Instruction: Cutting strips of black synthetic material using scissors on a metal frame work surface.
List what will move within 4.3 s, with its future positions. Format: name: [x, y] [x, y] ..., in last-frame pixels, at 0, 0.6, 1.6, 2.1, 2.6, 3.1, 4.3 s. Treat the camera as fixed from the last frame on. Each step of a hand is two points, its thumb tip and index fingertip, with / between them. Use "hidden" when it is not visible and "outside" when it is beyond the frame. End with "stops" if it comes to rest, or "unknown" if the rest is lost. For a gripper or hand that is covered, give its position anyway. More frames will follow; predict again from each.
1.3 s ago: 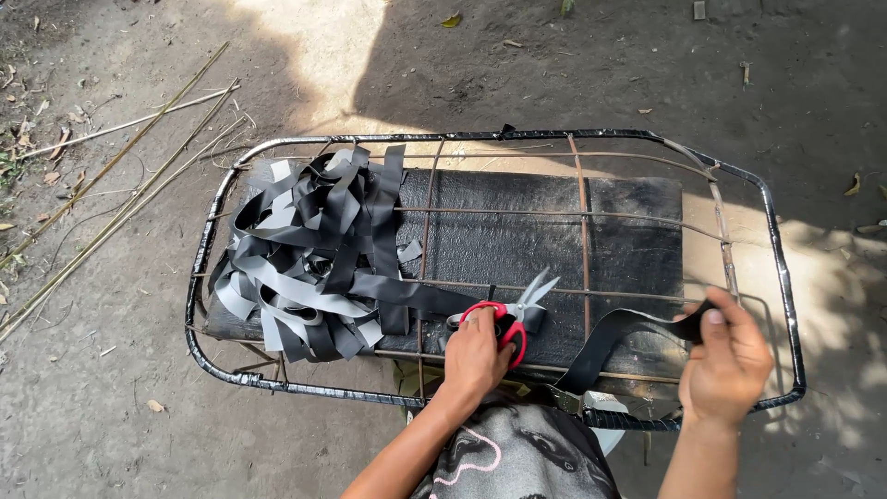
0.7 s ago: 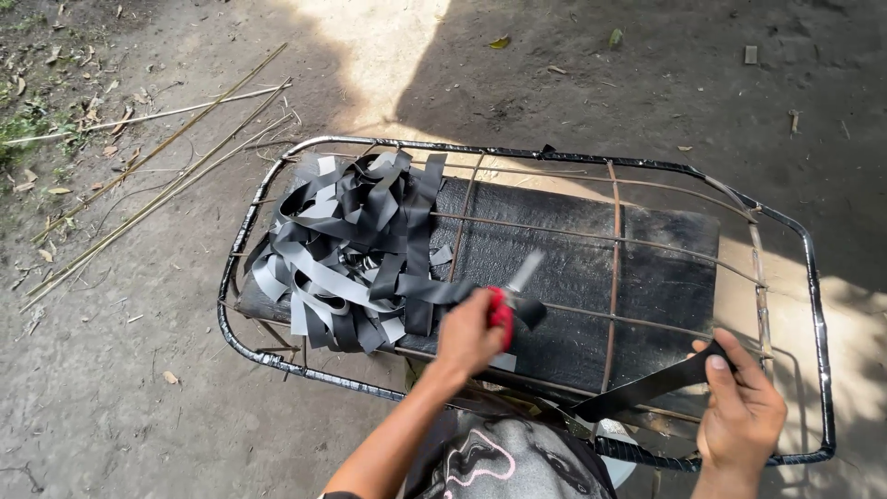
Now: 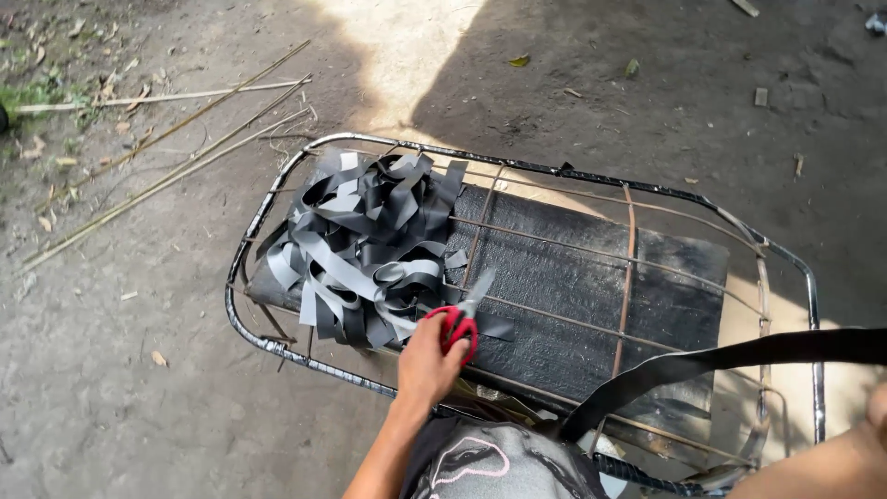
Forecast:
red-handled scissors: [463, 312] [500, 319] stops
pile of black and grey strips: [369, 249] [369, 249] [369, 249] [375, 252] [396, 246] [407, 252] [386, 236]
long black synthetic strip: [721, 356] [563, 384] [292, 288] hidden hidden hidden hidden
left hand: [467, 343]/[450, 317] [571, 450]/[573, 365] [250, 307]/[257, 304] [293, 222]/[281, 213] [340, 231]/[329, 207] [378, 246]/[381, 220] [361, 208]/[359, 203]
right hand: [797, 297]/[799, 273] [575, 369]/[575, 339] [525, 333]/[535, 304] [439, 268]/[472, 253] [383, 223]/[437, 223] [371, 207]/[400, 228] [445, 283]/[460, 271]

